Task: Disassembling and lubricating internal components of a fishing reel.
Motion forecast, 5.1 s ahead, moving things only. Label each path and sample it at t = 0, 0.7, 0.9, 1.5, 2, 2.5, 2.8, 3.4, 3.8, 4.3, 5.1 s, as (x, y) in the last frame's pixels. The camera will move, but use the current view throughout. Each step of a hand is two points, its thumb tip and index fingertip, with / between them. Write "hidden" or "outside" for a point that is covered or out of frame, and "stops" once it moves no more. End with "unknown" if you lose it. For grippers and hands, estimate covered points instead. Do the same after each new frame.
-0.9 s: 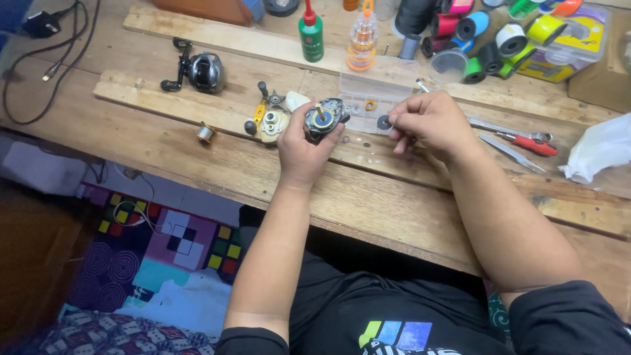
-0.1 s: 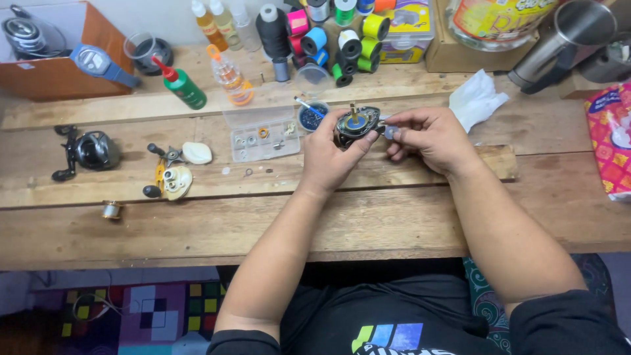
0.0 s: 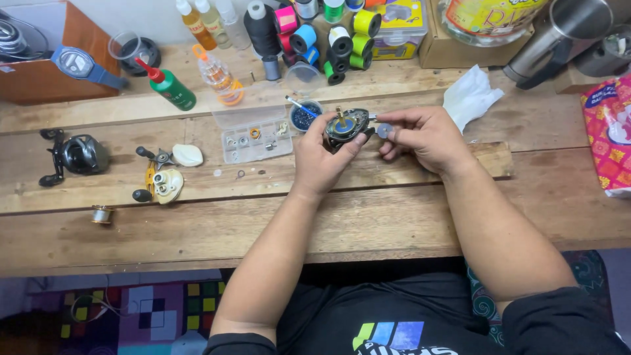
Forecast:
open fishing reel body: (347, 128) (344, 133) (348, 136) (322, 127) (293, 123) (316, 132) (336, 136) (352, 139) (365, 141) (366, 138) (365, 131)
small dark round washer: (385, 131) (379, 142) (377, 143) hidden hidden hidden hidden hidden hidden (402, 136) (403, 130)
left hand: (361, 138)/(343, 116) (359, 145)/(342, 121) (363, 148)/(348, 123) (333, 146)/(325, 115) (299, 144)/(295, 112) (326, 152)/(318, 120) (347, 154)/(340, 124) (364, 153)/(353, 126) (376, 155)/(364, 128) (377, 150)/(368, 131) (378, 141)/(366, 120)
right hand: (387, 138)/(380, 120) (386, 141)/(378, 134) (381, 139)/(374, 133) (348, 137)/(344, 134) (312, 137)/(310, 134) (339, 147)/(335, 144) (361, 146)/(358, 143) (381, 145)/(374, 140) (395, 143)/(388, 139) (402, 135)/(399, 129) (405, 130)/(402, 123)

